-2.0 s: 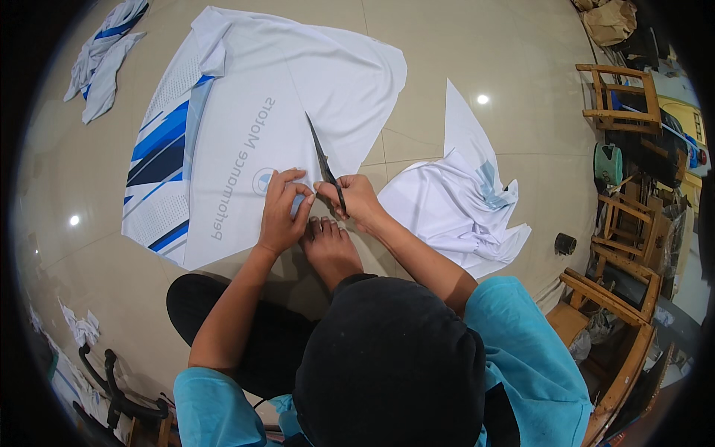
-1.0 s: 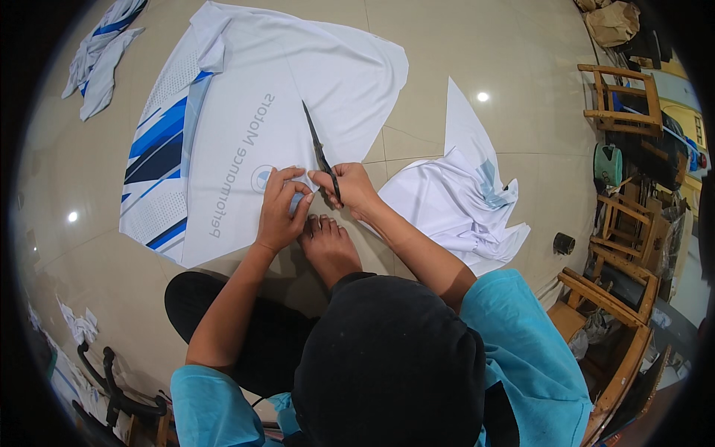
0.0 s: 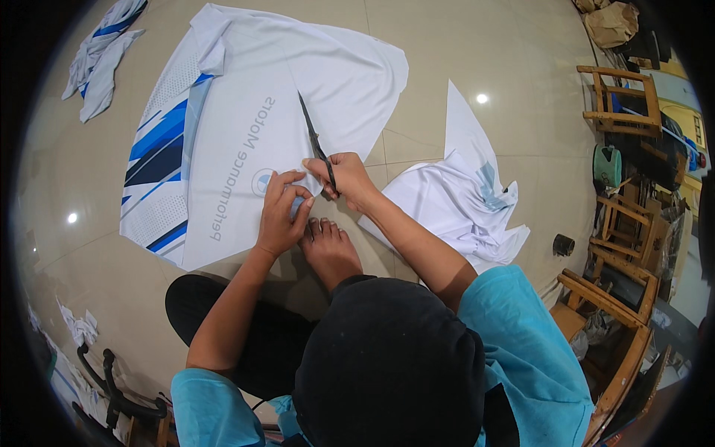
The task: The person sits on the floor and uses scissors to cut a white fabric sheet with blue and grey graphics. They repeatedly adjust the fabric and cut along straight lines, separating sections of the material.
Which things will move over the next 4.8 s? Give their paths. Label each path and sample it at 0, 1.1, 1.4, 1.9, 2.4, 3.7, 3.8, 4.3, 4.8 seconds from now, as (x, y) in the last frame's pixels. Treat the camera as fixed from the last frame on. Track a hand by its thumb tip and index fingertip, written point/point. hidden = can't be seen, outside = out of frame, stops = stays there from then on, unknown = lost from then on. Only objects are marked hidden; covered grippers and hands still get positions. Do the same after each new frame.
black scissors: (316, 145) (311, 127) (310, 125) (307, 120) (306, 117) (299, 100) (299, 100) (297, 92) (297, 94)
right hand: (307, 162)/(323, 177) (300, 144)/(316, 158) (299, 143)/(316, 156) (295, 136)/(311, 150) (295, 134)/(311, 148) (285, 116)/(301, 127) (285, 116)/(301, 127) (281, 107)/(296, 118) (282, 111)/(298, 120)

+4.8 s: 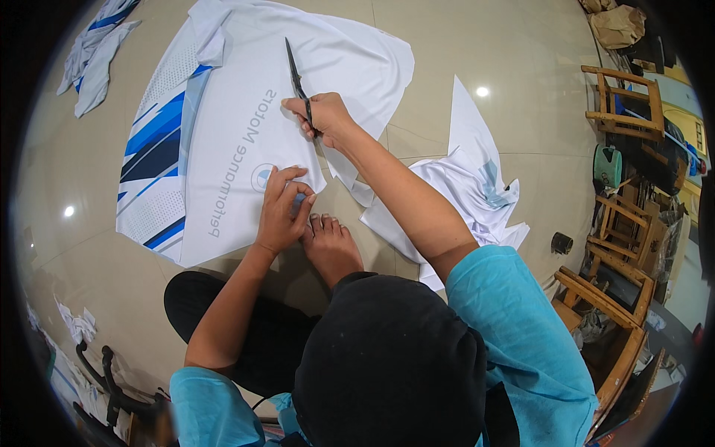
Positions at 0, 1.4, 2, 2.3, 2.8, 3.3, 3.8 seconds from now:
black scissors: (298, 86) (393, 153) (373, 60) (339, 77) (383, 74) (352, 60) (444, 45)
white fabric sheet with blue graphics and Performance Motors logo: (254, 122) (248, 142) (252, 154) (258, 153) (252, 141) (256, 143) (276, 141)
left hand: (310, 198)/(307, 195) (225, 236)/(208, 181) (276, 100)/(249, 75) (281, 78)/(268, 72) (332, 97)/(326, 87) (209, 176)/(207, 163) (180, 205)/(175, 191)
right hand: (283, 104)/(299, 113) (399, 180)/(409, 173) (360, 91)/(381, 95) (336, 103)/(357, 102) (371, 98)/(388, 103) (347, 97)/(368, 88) (412, 55)/(412, 60)

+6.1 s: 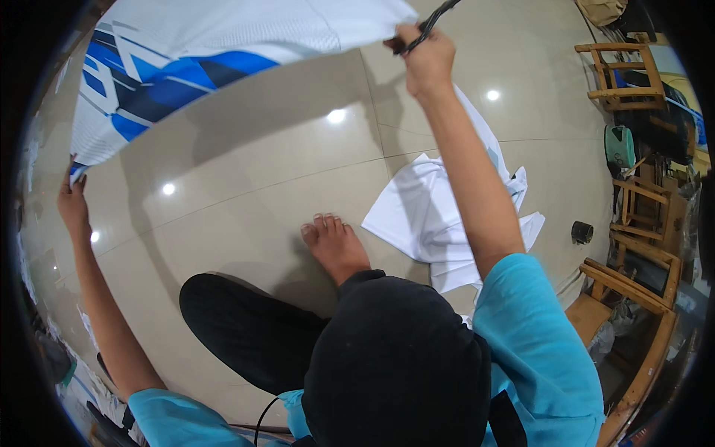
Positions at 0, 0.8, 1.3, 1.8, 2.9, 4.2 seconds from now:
black scissors: (428, 27) (425, 164) (460, 164) (397, 61) (381, 43) (381, 51)
white fabric sheet with blue graphics and Performance Motors logo: (235, 39) (271, 137) (272, 153) (265, 117) (268, 108) (270, 112)
left hand: (78, 173)/(77, 154) (163, 273)/(164, 257) (139, 278)/(142, 266) (133, 180)/(136, 181) (156, 165)/(142, 155) (201, 124)/(191, 109)
right hand: (401, 24)/(404, 28) (406, 192)/(413, 196) (434, 185)/(430, 190) (378, 65)/(378, 77) (370, 62)/(387, 59) (371, 71)/(387, 69)

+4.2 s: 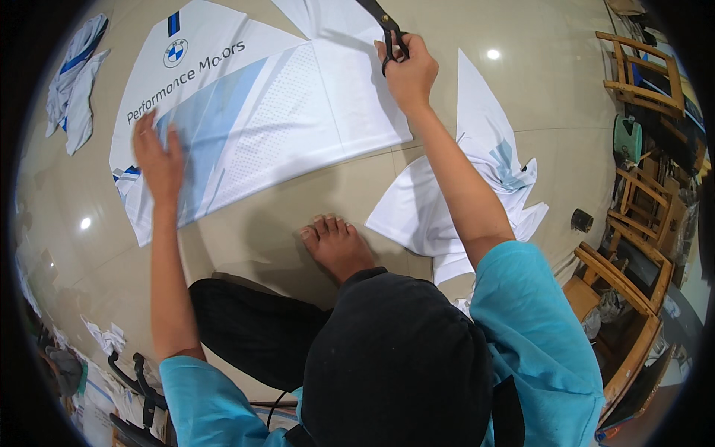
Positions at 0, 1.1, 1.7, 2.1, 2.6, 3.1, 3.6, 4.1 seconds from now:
black scissors: (387, 23) (394, 117) (367, 216) (357, 200) stops
left hand: (172, 125)/(158, 109) (301, 129)/(271, 96) unknown
right hand: (374, 48)/(393, 45) (367, 144)/(383, 145) (368, 236)/(371, 252) (357, 220)/(360, 239) (352, 219)/(365, 236) stops

